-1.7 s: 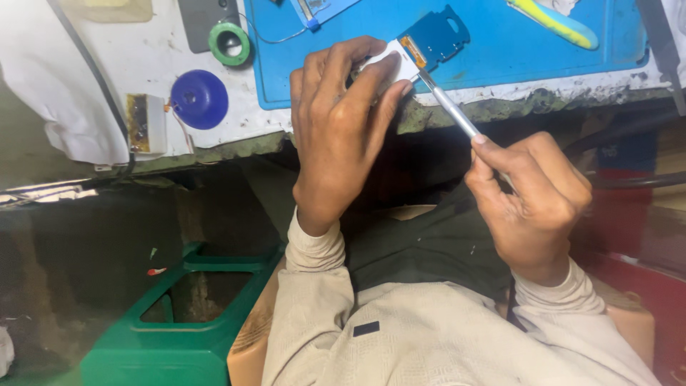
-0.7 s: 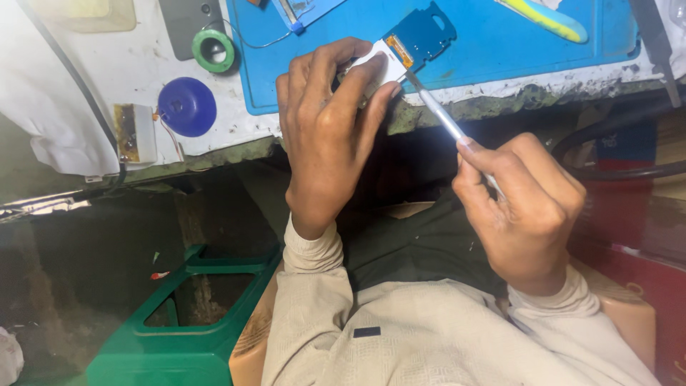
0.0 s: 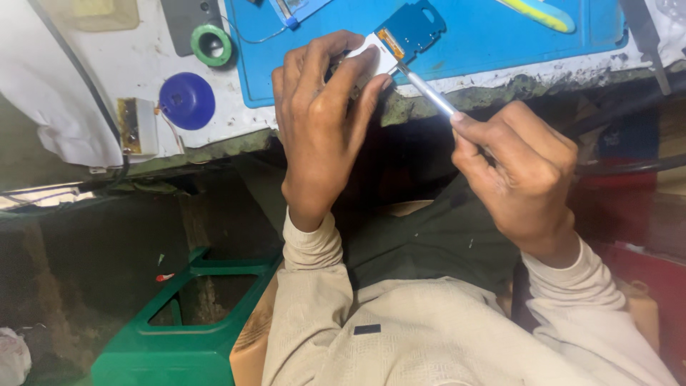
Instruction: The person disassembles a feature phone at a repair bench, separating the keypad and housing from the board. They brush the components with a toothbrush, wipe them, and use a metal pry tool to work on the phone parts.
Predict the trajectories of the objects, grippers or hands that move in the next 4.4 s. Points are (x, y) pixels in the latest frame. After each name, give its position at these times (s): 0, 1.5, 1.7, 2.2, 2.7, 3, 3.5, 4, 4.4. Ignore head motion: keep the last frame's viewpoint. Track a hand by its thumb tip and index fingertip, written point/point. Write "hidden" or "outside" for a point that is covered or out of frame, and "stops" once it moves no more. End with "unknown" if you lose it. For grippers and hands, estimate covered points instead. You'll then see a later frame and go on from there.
right hand: (459, 134)/(462, 117) (456, 128)/(459, 113) (455, 127)/(457, 111) (454, 142)/(450, 118) (465, 136)/(465, 114) (465, 134)/(464, 112) (449, 125)/(449, 104) (462, 136)/(464, 117) (458, 134)/(459, 116)

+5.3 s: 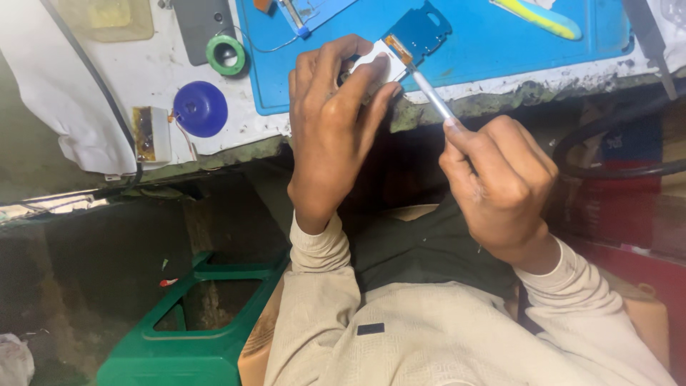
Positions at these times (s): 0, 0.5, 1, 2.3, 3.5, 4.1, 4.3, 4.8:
blue phone circuit board with attached white display: (397, 50) (398, 51) (400, 61) (425, 49) (441, 56) (436, 59) stops
silver metal pry knife: (446, 115) (445, 109) (441, 125) (474, 52) (489, 44) (486, 47) stops
left hand: (393, 86)/(381, 61) (393, 85)/(382, 61) (392, 90)/(382, 66) (393, 67)/(413, 9) (427, 60)/(418, 48) (421, 62)/(413, 32) (420, 60)/(411, 41) (417, 56)/(405, 43)
right hand: (454, 138)/(451, 124) (453, 132)/(454, 123) (448, 152)/(448, 140) (445, 78)/(460, 59) (484, 52)/(465, 34) (486, 51)/(462, 36) (484, 54)/(460, 37) (484, 59)/(459, 35)

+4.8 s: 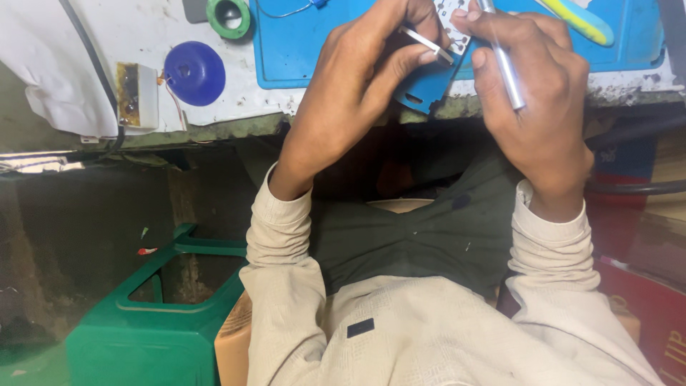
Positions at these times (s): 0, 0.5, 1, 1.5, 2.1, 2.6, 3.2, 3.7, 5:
silver metal pry knife: (499, 51) (497, 54) (512, 71) (542, 123) (527, 124) (492, 155) (510, 140) (497, 142) (485, 147)
left hand: (429, 48)/(418, 32) (424, 42)/(420, 29) (431, 52)/(421, 32) (435, 59)/(428, 39) (428, 53)/(424, 27) (431, 51)/(428, 20) (434, 53)/(426, 3) (441, 50)/(431, 3) (442, 43)/(421, 17)
right hand: (496, 60)/(475, 31) (493, 62)/(473, 36) (505, 79)/(498, 37) (571, 137)/(555, 119) (547, 126)/(527, 119) (505, 161)/(501, 145) (523, 145)/(510, 134) (509, 145)/(497, 137) (500, 160)/(490, 146)

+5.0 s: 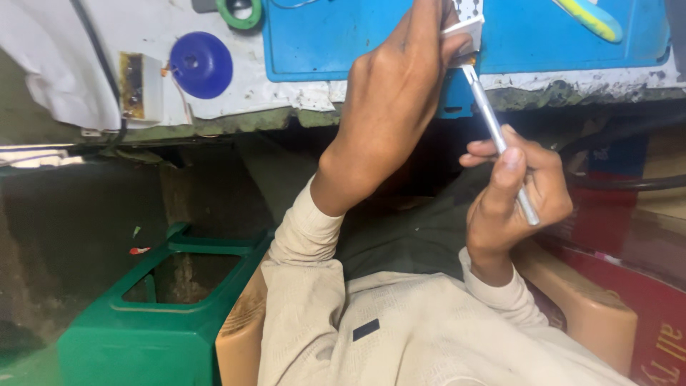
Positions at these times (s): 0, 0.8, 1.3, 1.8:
silver metal pry knife: (499, 142) (493, 146) (489, 144) (483, 142)
left hand: (461, 35)/(441, 8) (456, 42)/(433, 13) (448, 44)/(433, 6) (452, 40)/(433, 10)
right hand: (516, 154)/(503, 140) (509, 154)/(496, 141) (504, 152)/(495, 138) (494, 150)/(487, 137)

